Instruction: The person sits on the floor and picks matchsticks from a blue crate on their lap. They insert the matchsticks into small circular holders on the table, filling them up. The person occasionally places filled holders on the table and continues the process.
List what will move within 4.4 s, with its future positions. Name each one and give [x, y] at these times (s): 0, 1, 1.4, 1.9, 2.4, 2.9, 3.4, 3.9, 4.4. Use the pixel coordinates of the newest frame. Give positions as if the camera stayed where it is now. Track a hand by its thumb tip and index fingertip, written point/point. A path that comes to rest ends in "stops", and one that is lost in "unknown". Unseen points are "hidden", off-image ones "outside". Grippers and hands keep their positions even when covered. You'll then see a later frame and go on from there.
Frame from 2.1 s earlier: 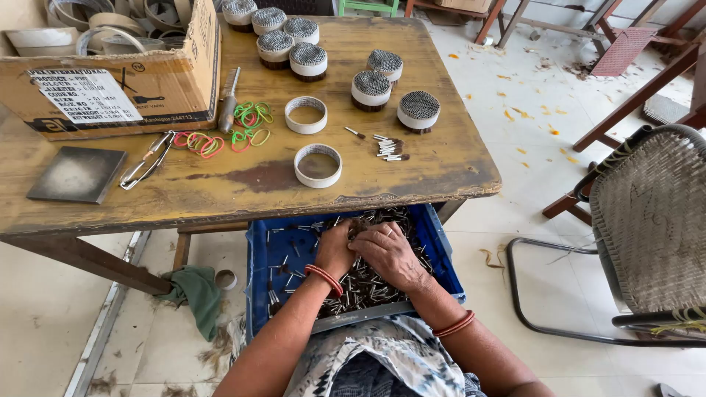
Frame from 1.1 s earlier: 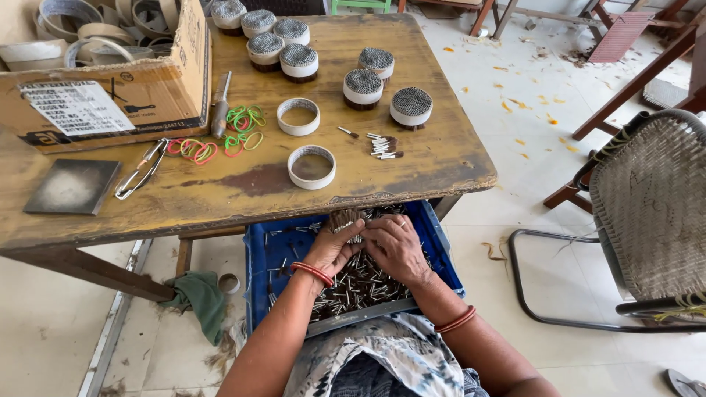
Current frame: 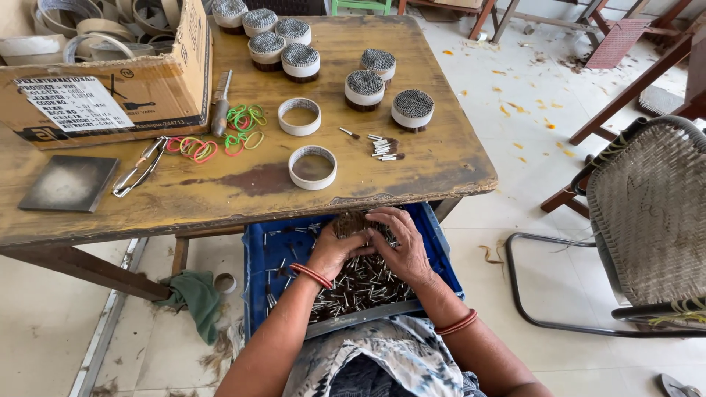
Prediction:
bundle of brown-tipped sticks: [350, 226] [349, 224] [354, 231] [349, 224] [353, 240] [357, 238] [366, 241] stops
left hand: [367, 234]/[367, 219] [367, 234]/[367, 222] [369, 243]/[360, 223] [363, 233]/[360, 220] [370, 252]/[373, 234] [371, 255]/[376, 240] [378, 251]/[367, 213] [378, 258]/[374, 214] [376, 255]/[372, 210]
right hand: [371, 232]/[370, 215] [382, 224]/[382, 214] [365, 237]/[362, 220] [370, 237]/[370, 227] [350, 266]/[346, 220] [352, 269]/[349, 218] [373, 230]/[371, 225] [378, 225]/[378, 221] [376, 224]/[374, 224]

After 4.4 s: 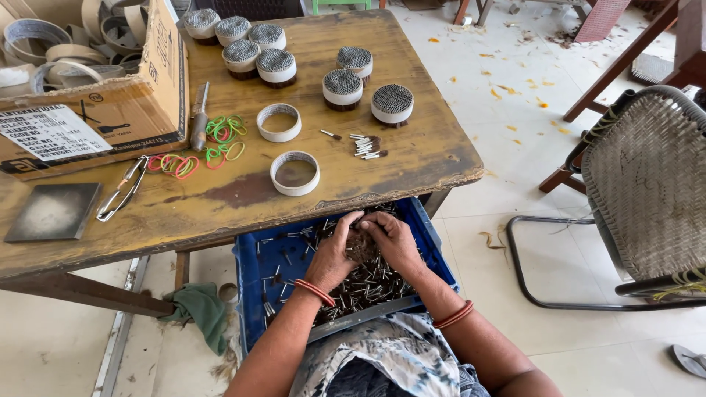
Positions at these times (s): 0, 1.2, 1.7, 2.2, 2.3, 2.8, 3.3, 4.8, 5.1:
bundle of brown-tipped sticks: [361, 245] [336, 227] [356, 241] [349, 239] [353, 240] [353, 240] [347, 234] stops
left hand: [367, 256]/[359, 212] [352, 230]/[348, 217] [367, 252]/[354, 217] [363, 247]/[349, 215] [366, 249]/[351, 218] [366, 250]/[351, 215] [366, 243]/[360, 224] [352, 240]/[351, 221] [350, 241]/[353, 223]
right hand: [364, 225]/[363, 225] [356, 244]/[361, 236] [366, 224]/[366, 220] [360, 233]/[358, 226] [363, 231]/[361, 223] [363, 230]/[363, 226] [369, 231]/[365, 226] [346, 258]/[341, 245] [344, 253]/[340, 237]

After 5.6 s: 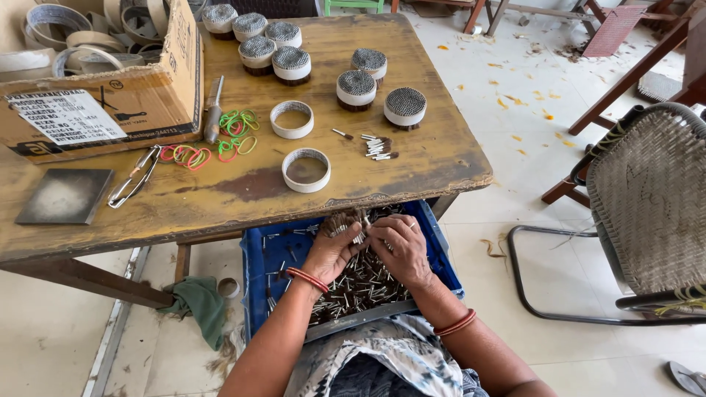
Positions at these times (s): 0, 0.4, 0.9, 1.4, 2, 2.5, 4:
bundle of brown-tipped sticks: [345, 225] [352, 235] [351, 233] [342, 226] [354, 245] [352, 234] [352, 243]
left hand: [355, 227]/[355, 215] [358, 240]/[358, 221] [355, 247]/[359, 229] [357, 230]/[356, 220] [367, 252]/[364, 240] [361, 233]/[355, 219] [372, 258]/[373, 236]
right hand: [371, 237]/[372, 229] [353, 250]/[353, 229] [353, 255]/[350, 242] [354, 255]/[363, 240] [352, 271]/[338, 235] [347, 257]/[345, 247] [354, 270]/[342, 226]

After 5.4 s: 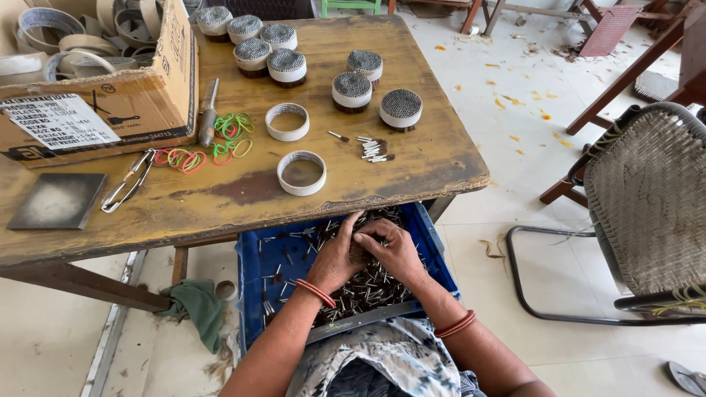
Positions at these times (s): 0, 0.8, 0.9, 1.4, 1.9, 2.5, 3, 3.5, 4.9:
bundle of brown-tipped sticks: [360, 249] [336, 230] [335, 230] [338, 233] [345, 234] [347, 246] [366, 249] [372, 217] [311, 167]
white ring holder: [301, 172] [301, 172] [301, 172] [301, 172] [301, 172] [301, 172] [301, 172] [290, 166] [315, 182]
left hand: [366, 261]/[359, 209] [354, 236]/[354, 229] [353, 234]/[353, 227] [354, 238]/[355, 232] [361, 244]/[364, 233] [365, 260]/[368, 247] [380, 269]/[359, 209] [318, 187]/[256, 128] [348, 253]/[342, 239]
right hand: [358, 238]/[360, 232] [367, 233]/[367, 228] [368, 233]/[368, 228] [360, 238]/[360, 226] [367, 230]/[361, 227] [345, 275]/[337, 229] [348, 267]/[357, 238] [366, 193]/[371, 202] [346, 270]/[352, 258]

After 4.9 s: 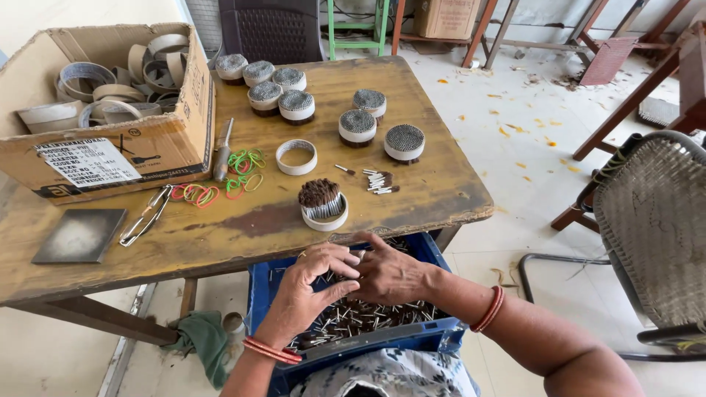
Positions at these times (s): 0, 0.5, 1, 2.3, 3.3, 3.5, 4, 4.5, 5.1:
bundle of brown-tipped sticks: hidden hidden hidden [356, 275] [350, 291] [344, 280] [352, 291] [336, 281] [344, 302]
left hand: [357, 287]/[352, 273] [331, 355]/[357, 359] [334, 288]/[312, 251] [355, 271]/[359, 272] [365, 310]/[355, 280] [356, 285]/[358, 283] [364, 305]/[352, 284] [347, 278]/[346, 276] [377, 319]/[374, 289]
right hand: [355, 303]/[361, 291] [386, 370]/[390, 352] [348, 294]/[356, 265] [350, 292]/[358, 273] [352, 298]/[346, 281] [361, 278]/[357, 272] [357, 295]/[352, 281] [355, 379]/[350, 354] [343, 346]/[330, 332]

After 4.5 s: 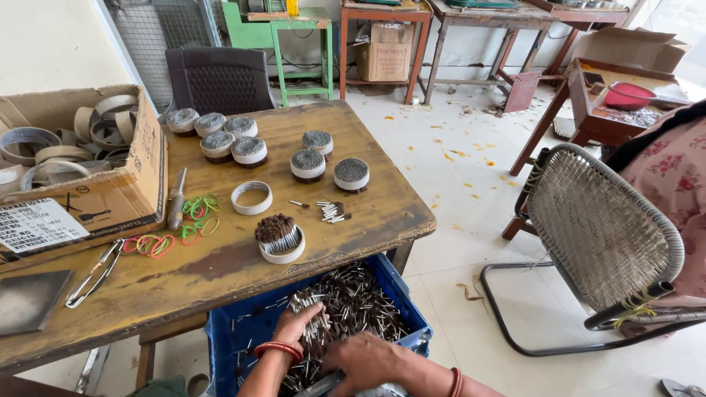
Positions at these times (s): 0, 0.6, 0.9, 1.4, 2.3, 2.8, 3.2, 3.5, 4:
bundle of brown-tipped sticks: [309, 308] [316, 325] [319, 306] [319, 303] [325, 304] [312, 300] [326, 306] [316, 305] [327, 304]
left hand: [319, 303]/[319, 302] [353, 340]/[347, 311] [337, 318]/[325, 304] [330, 300]/[332, 299] [343, 320]/[323, 282] [327, 292]/[330, 290] [340, 315]/[330, 298] [329, 299]/[331, 298] [341, 304]/[340, 294]
right hand: outside/[326, 376] [316, 364]/[302, 352] [328, 315]/[320, 299] [327, 323]/[330, 315] [322, 314]/[314, 283] [327, 315]/[322, 304] [335, 305]/[328, 298] [351, 290]/[347, 276] [557, 308]/[569, 318]

